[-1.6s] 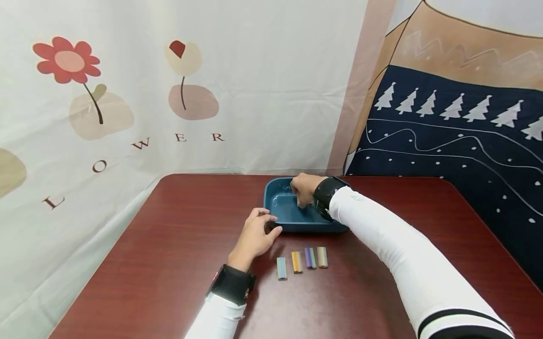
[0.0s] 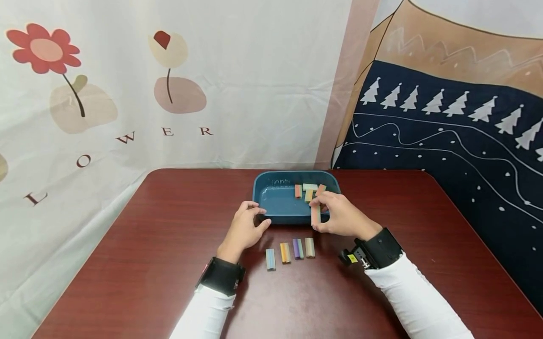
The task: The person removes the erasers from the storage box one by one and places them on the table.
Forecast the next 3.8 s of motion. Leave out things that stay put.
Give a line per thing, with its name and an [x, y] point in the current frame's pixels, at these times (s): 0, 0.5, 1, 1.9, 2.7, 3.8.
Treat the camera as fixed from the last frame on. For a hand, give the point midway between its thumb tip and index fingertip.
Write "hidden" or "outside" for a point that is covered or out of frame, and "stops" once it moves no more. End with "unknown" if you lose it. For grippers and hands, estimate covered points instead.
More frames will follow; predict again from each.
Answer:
peach eraser: [316, 214] [321, 230] [322, 241] stops
right hand: [314, 217] [320, 234] [321, 244] [319, 248] [313, 197] [305, 183]

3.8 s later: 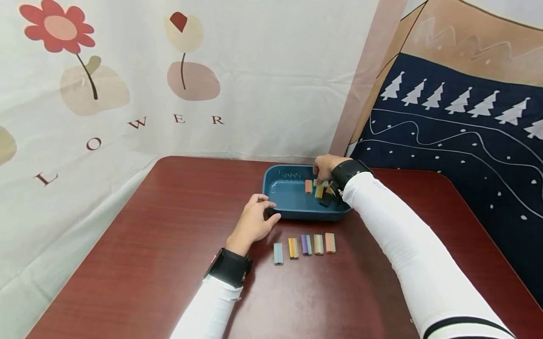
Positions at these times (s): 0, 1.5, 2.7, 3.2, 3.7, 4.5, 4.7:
red-orange and green eraser: [309, 186] hidden [317, 187] [327, 203] [339, 221] [344, 240] [344, 242]
right hand: [317, 179] [309, 193] [315, 190] [326, 203] [338, 225] [344, 244] [343, 246]

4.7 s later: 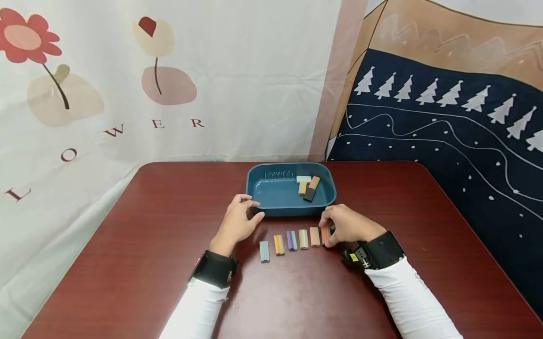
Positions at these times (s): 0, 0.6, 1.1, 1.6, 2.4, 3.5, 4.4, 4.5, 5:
right hand: [325, 239] [325, 240] [323, 219] [306, 176] [303, 187] [304, 193] [302, 194] [302, 193] [298, 188]

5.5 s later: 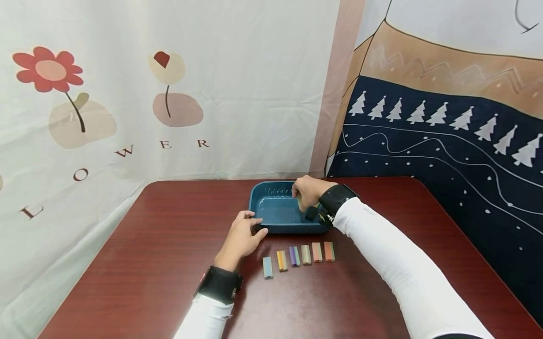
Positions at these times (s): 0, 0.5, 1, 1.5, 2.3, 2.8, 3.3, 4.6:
yellow and green eraser: [301, 202] [310, 203] [325, 215] [339, 231] [339, 247] stops
right hand: [299, 203] [308, 205] [323, 216] [337, 234] [340, 248] [338, 251] [340, 249] [301, 188]

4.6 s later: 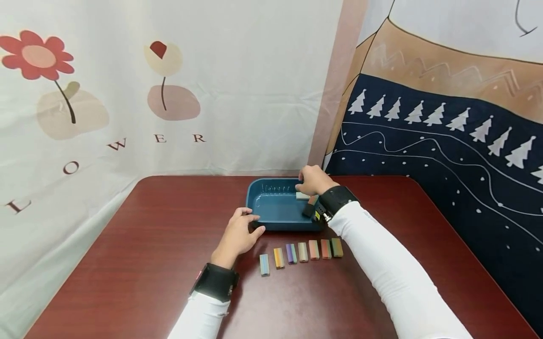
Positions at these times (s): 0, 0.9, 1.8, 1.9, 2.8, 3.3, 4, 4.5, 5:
pale mint eraser: [303, 196] hidden hidden hidden hidden hidden [308, 196] [323, 208] [341, 223]
right hand: [300, 186] [301, 197] [301, 202] [301, 202] [298, 204] [302, 204] [307, 198] [321, 207] [339, 224]

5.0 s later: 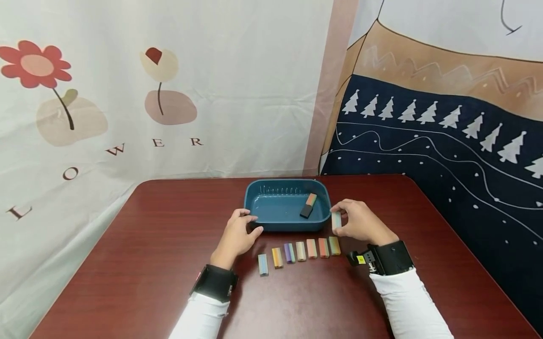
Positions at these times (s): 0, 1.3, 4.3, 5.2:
pale mint eraser: [337, 221] [344, 242] hidden hidden
right hand: [335, 223] [343, 245] [308, 205] [307, 204]

